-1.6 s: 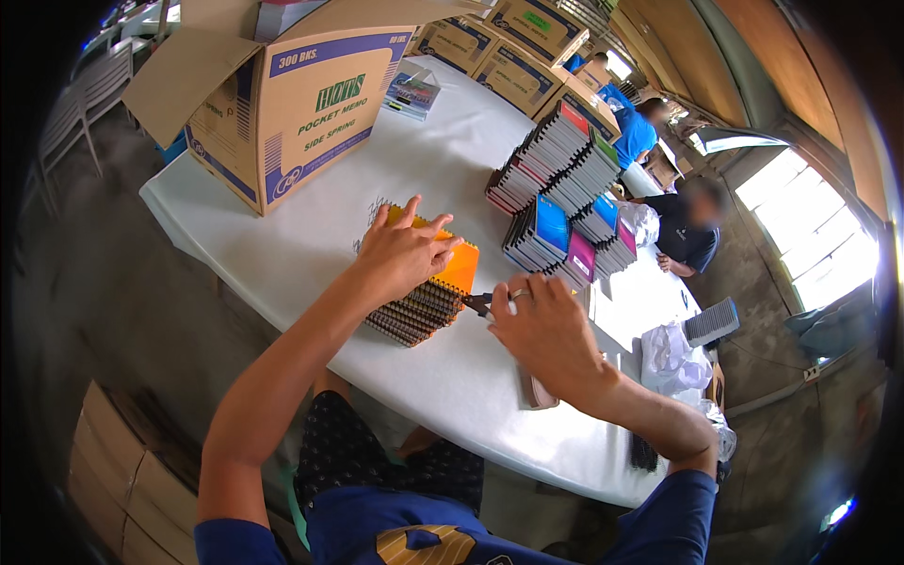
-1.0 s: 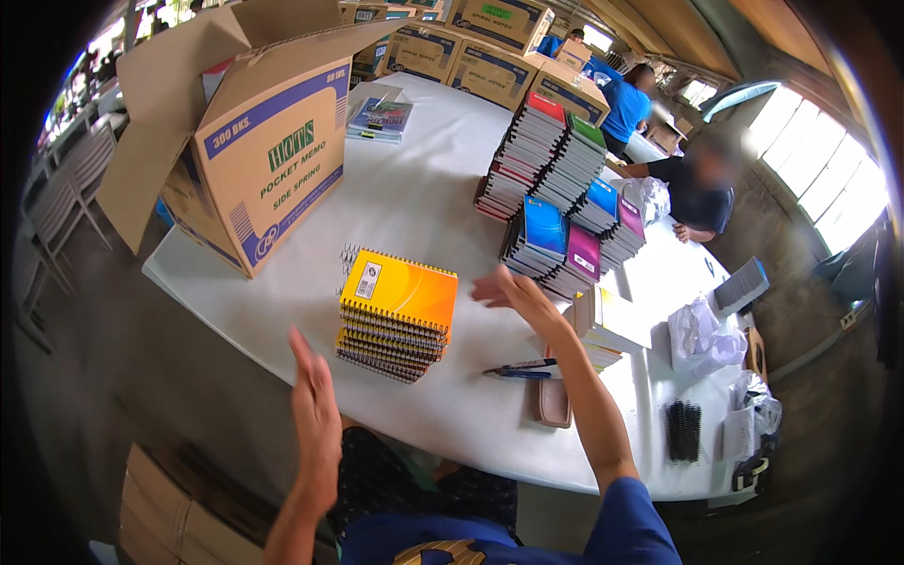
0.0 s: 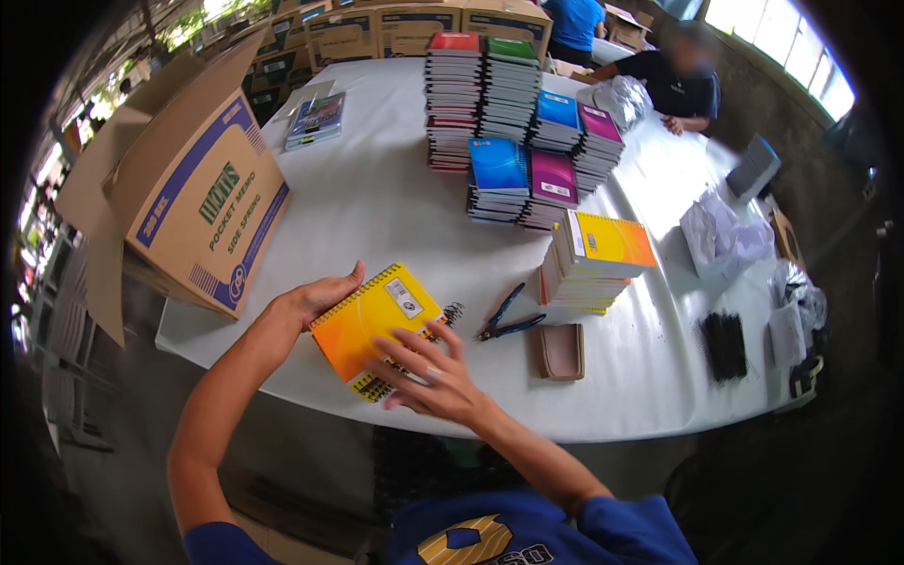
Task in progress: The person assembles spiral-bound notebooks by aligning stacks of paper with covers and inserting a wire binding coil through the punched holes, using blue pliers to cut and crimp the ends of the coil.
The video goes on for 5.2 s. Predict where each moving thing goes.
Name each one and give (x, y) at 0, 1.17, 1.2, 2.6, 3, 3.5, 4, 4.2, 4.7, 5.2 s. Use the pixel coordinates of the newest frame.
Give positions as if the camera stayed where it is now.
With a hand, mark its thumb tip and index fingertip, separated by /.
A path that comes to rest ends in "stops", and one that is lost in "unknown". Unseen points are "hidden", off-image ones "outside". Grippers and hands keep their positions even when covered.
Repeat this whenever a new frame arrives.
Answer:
stack of yellow spiral-bound notebooks: (379, 329) (375, 336) (374, 338) (402, 332) (402, 332) (378, 341) stops
blue-handled pliers: (506, 319) (496, 321) (495, 323) (522, 357) (515, 369) (437, 367) (438, 368) (432, 359) (432, 358) (430, 373)
left hand: (363, 271)/(385, 301) (458, 299)/(405, 329) (459, 301)/(406, 330) (538, 349)/(536, 302) (526, 352)/(536, 302) (429, 320)/(480, 284) (431, 317)/(480, 276) (429, 317)/(476, 279) stops
right hand: (382, 391)/(375, 358) (488, 355)/(493, 322) (488, 352)/(493, 320) (493, 365)/(509, 353) (514, 365)/(464, 389) (455, 328)/(400, 380) (452, 326)/(402, 380) (448, 325)/(408, 378) (444, 330)/(409, 379) (444, 337)/(397, 388)

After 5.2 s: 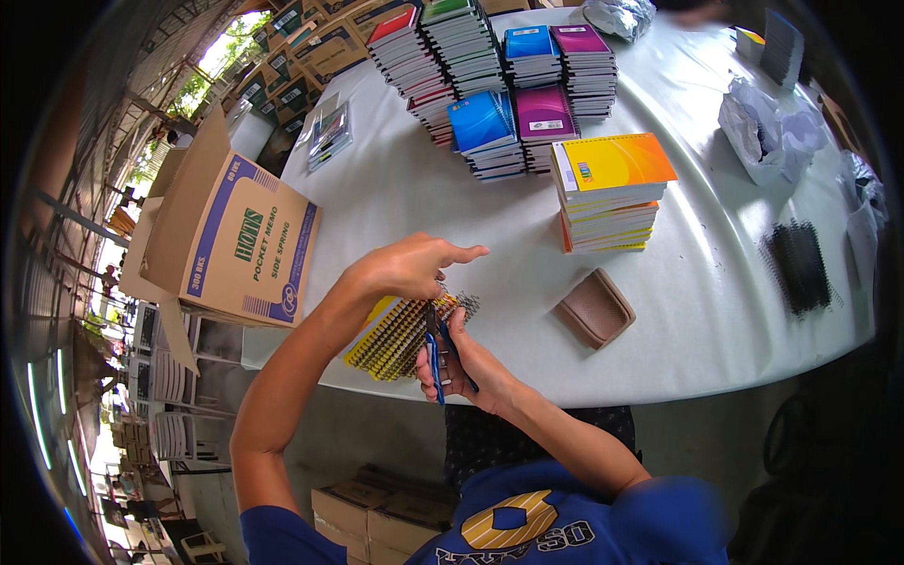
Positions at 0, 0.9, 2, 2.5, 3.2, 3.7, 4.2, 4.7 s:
blue-handled pliers: (439, 347) (447, 349) (454, 355) (458, 356) (465, 346) (469, 347) stops
left hand: (437, 290)/(487, 247) (448, 301)/(488, 256) (451, 310)/(494, 269) (451, 303)/(501, 269) (451, 299)/(500, 276) (453, 296)/(496, 271) (453, 300)/(487, 277) (456, 302)/(491, 280)
right hand: (461, 308)/(421, 365) (466, 307)/(427, 362) (470, 318)/(435, 371) (471, 321)/(442, 374) (480, 310)/(451, 360) (485, 312)/(451, 364) (484, 314)/(459, 364) (487, 311)/(464, 362)

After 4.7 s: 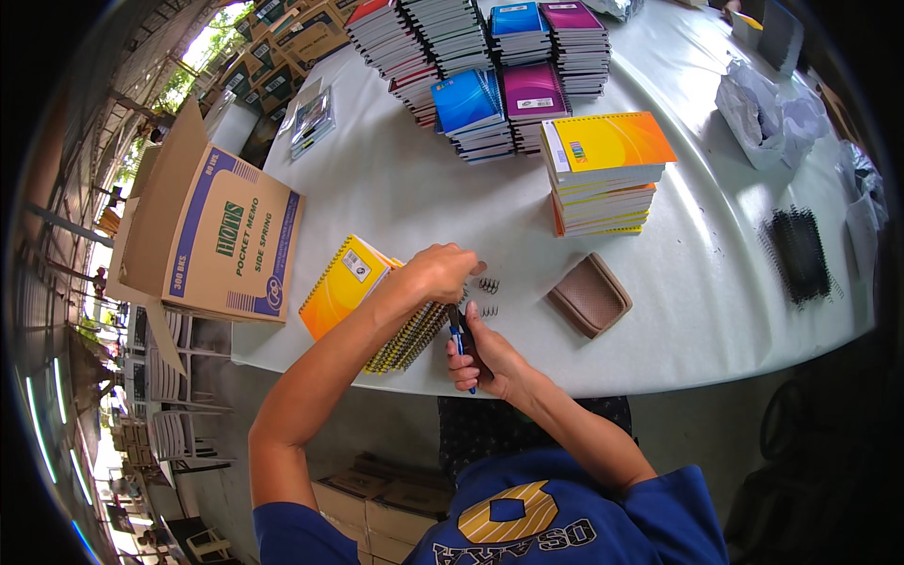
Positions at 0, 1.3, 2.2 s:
blue-handled pliers: (459, 336) (467, 340) (530, 271)
left hand: (442, 290)/(479, 266) (449, 289)/(492, 259) (410, 275)/(410, 219)
right hand: (475, 299)/(453, 353) (486, 301)/(468, 350) (447, 293)/(441, 289)

